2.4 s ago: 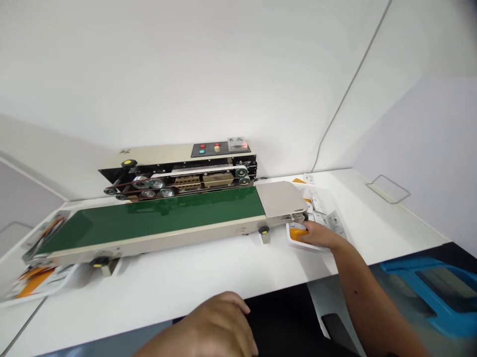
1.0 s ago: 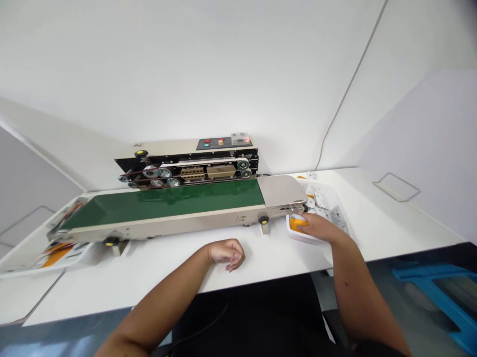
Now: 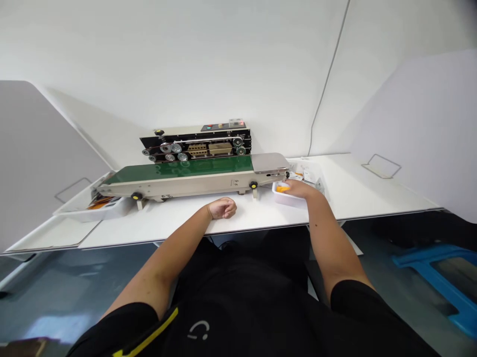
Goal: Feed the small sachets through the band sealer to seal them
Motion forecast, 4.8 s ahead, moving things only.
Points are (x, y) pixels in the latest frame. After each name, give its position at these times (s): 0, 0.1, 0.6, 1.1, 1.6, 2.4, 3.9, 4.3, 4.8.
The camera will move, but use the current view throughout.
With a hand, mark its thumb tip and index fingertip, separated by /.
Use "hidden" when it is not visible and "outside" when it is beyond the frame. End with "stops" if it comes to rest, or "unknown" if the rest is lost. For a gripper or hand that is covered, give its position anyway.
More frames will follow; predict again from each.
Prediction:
orange sachet: (282, 188) (282, 189) (283, 188) (285, 190) (286, 189) (230, 205) (230, 203) (232, 201) (229, 211)
left hand: (233, 202)/(225, 210) (233, 203)/(225, 211) (234, 204)/(225, 212) (230, 206)/(224, 216) (230, 209)/(222, 219) (225, 218)/(226, 197) (224, 204)/(225, 202) (226, 210)/(227, 196) (224, 209)/(227, 197)
right hand: (283, 194)/(280, 184) (283, 194)/(281, 184) (281, 195)/(281, 185) (283, 194)/(283, 186) (286, 192)/(286, 184) (230, 207)/(226, 204) (234, 203)/(232, 201) (235, 200)/(235, 197) (232, 206)/(229, 201)

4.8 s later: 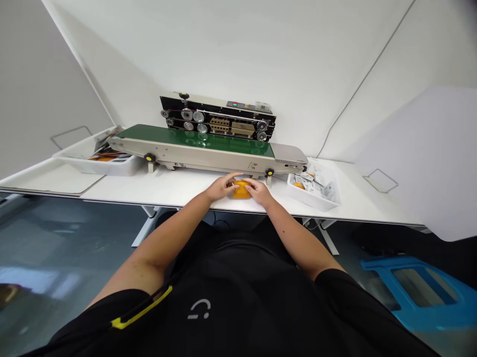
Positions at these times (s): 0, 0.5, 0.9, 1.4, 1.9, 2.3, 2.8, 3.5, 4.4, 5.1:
orange sachet: (241, 190) (239, 192) (238, 196) (239, 181) (234, 197) (240, 195) (236, 198) (229, 178) (253, 131) (263, 131)
left hand: (239, 187)/(242, 177) (239, 185)/(236, 181) (240, 192)/(241, 186) (239, 187)/(236, 183) (239, 191)/(242, 183) (239, 190)/(239, 181) (240, 192)/(239, 186) (235, 179)/(233, 175) (237, 182)/(235, 181) (237, 183)/(234, 184)
right hand: (246, 186)/(242, 181) (246, 186)/(244, 182) (245, 186)/(244, 182) (247, 183)/(247, 175) (244, 187)/(244, 185) (245, 186)/(243, 185) (244, 188)/(244, 188) (251, 171)/(253, 171) (264, 137)/(265, 135) (273, 136)/(273, 134)

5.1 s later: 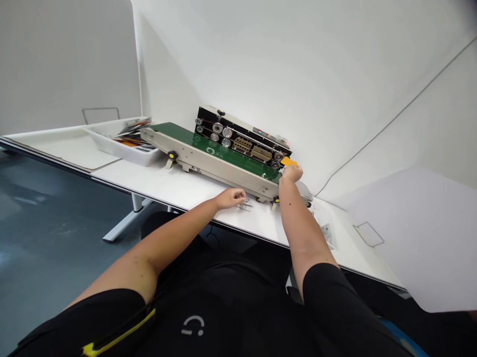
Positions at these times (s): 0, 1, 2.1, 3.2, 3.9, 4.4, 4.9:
orange sachet: (289, 163) (259, 149) (259, 149) (259, 149) hidden hidden hidden
white printed sachet: (244, 203) (244, 203) (252, 195) (257, 199) (256, 202) (308, 165) (280, 163)
left hand: (247, 200)/(244, 200) (242, 201)/(243, 202) (246, 196)/(241, 196) (246, 196)/(244, 189) (245, 195)/(239, 190) (245, 191)/(242, 188) (246, 195)/(242, 193)
right hand: (287, 166)/(288, 165) (253, 185)/(252, 179) (247, 200)/(247, 193) (246, 200)/(245, 193) (247, 198)/(248, 199) (299, 168)/(301, 165) (274, 165)/(276, 163)

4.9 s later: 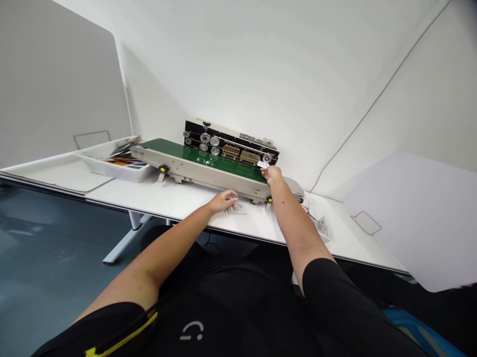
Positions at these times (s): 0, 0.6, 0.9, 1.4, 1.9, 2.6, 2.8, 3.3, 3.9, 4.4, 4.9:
white printed sachet: (263, 165) (239, 156) (239, 156) (239, 156) (239, 156) (239, 156) (239, 156) hidden hidden hidden hidden
white printed sachet: (238, 208) (230, 203) (229, 206) (242, 200) (249, 207) (240, 205) (240, 209) (276, 169) (263, 166) (252, 163) (239, 154)
left hand: (240, 199)/(236, 198) (232, 193)/(230, 195) (234, 195)/(231, 197) (239, 199)/(238, 197) (241, 210)/(238, 202) (236, 195)/(232, 196) (236, 192)/(232, 195) (238, 193)/(234, 198) (240, 196)/(235, 200) stops
right hand: (264, 168)/(266, 165) (230, 205)/(229, 199) (226, 209)/(227, 205) (239, 202)/(237, 196) (248, 200)/(246, 198) (236, 202)/(236, 199) (236, 207)/(238, 204) (272, 170)/(273, 168) unknown

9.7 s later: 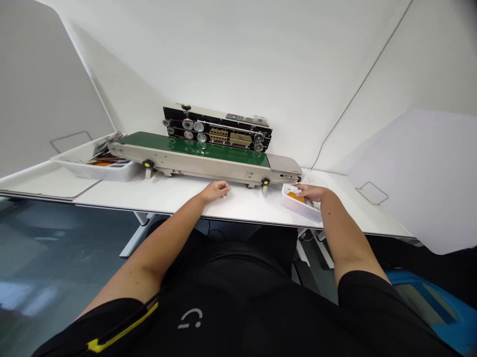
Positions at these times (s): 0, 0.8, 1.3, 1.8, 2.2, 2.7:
bunch of orange and white sachets: (297, 195) (296, 193) (304, 185) (269, 186) (235, 187) (236, 198)
left hand: (232, 189)/(227, 192) (232, 189)/(227, 192) (232, 190)/(228, 192) (232, 189)/(228, 192) (229, 184)/(226, 189) (226, 180)/(225, 185)
right hand: (295, 195)/(288, 189) (294, 198)/(289, 188) (303, 184)/(304, 176) unknown

